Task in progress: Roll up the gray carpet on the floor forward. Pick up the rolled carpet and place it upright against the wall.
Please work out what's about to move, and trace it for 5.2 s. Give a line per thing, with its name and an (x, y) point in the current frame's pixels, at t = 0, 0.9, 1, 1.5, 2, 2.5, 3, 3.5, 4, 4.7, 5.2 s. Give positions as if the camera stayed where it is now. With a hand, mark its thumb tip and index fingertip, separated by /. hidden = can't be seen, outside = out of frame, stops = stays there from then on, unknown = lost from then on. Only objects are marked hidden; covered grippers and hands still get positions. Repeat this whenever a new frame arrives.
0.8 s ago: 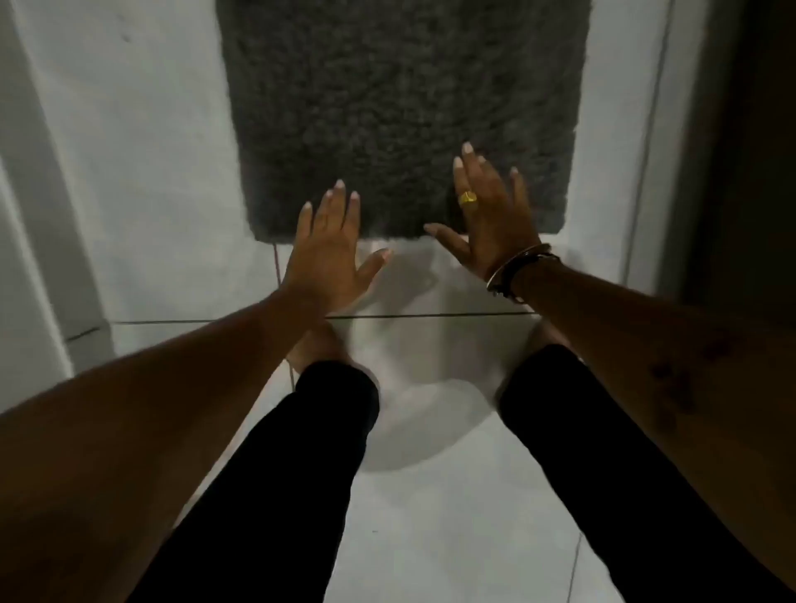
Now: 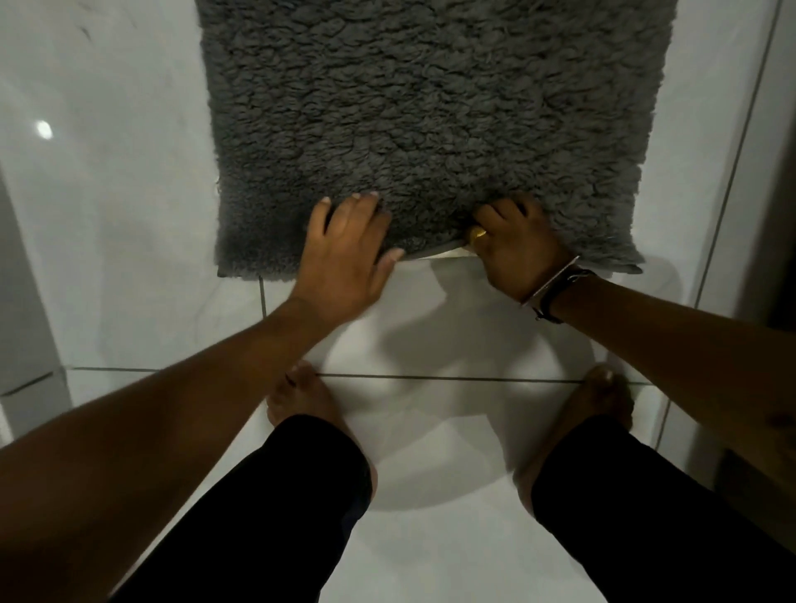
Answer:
gray shaggy carpet with cream backing: (433, 131) (427, 62) (428, 68) outside outside outside outside outside hidden hidden hidden
left hand: (392, 244)/(377, 212) (421, 166)/(400, 132) (425, 149)/(405, 122) (390, 66)/(368, 8) outside outside outside outside unknown
right hand: (490, 237)/(490, 237) (463, 144)/(486, 107) (445, 169)/(469, 116) outside outside outside outside outside unknown

